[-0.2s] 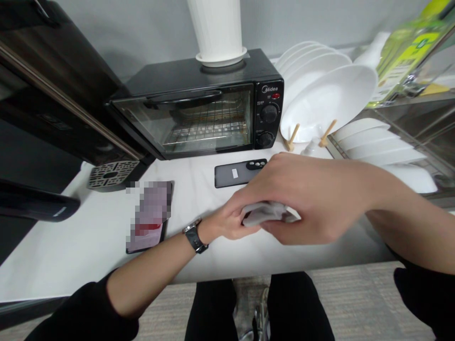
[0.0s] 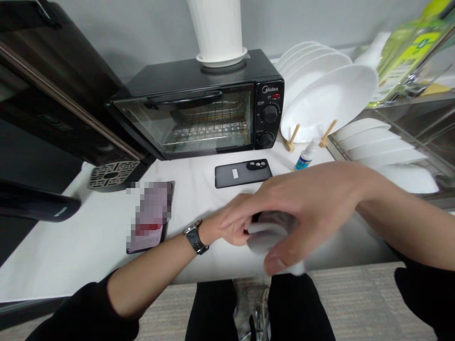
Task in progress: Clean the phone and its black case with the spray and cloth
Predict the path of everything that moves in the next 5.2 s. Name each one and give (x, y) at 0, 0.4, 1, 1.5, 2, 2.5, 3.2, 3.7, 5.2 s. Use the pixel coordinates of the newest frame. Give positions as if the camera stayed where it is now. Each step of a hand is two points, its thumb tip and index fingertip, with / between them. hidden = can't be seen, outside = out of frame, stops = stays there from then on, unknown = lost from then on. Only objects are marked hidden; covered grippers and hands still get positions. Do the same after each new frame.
gray smartphone with black screen: hidden (252, 215) (243, 194) (246, 182) (246, 181) (244, 173) (246, 178) (242, 173) (240, 171)
white cleaning cloth: (274, 239) (300, 230) (243, 180) (248, 169) (251, 147) (248, 170) (247, 160) (249, 147) (248, 187)
left hand: (269, 232)/(268, 220) (269, 235)/(265, 218) (254, 197)/(262, 190) (236, 162)/(244, 161) (221, 158)/(244, 158) (220, 164)/(232, 162) (218, 163)/(234, 159) (216, 164)/(242, 161) (231, 164)/(237, 152)
right hand: (262, 253)/(231, 237) (253, 226)/(234, 229) (228, 172)/(242, 173) (239, 160)/(231, 153) (238, 176)/(230, 152) (233, 196)/(224, 172) (235, 190)/(226, 166) (243, 153)/(249, 121) (241, 171)/(241, 182)

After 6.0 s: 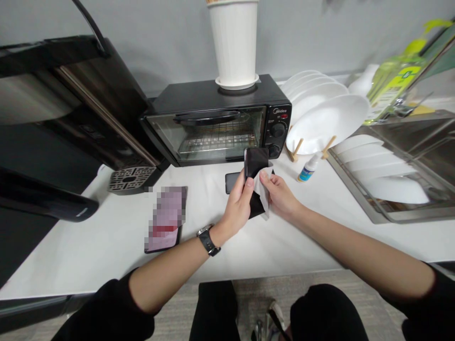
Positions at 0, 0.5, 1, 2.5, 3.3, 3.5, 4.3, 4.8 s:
gray smartphone with black screen: (257, 181) (256, 180) hidden (264, 179) (262, 176) (263, 175) (266, 185) (269, 192)
white cleaning cloth: (263, 188) (275, 186) (266, 185) (271, 173) (268, 178) (270, 176) (282, 168) (277, 172)
left hand: (251, 177)/(256, 163) (251, 175)/(233, 152) unknown
right hand: (258, 173)/(255, 183) (264, 167)/(247, 171) (262, 172)/(258, 177) (271, 158)/(269, 165) (265, 165)/(263, 169) (264, 166)/(262, 170) (275, 157)/(272, 165) (277, 156)/(274, 166)

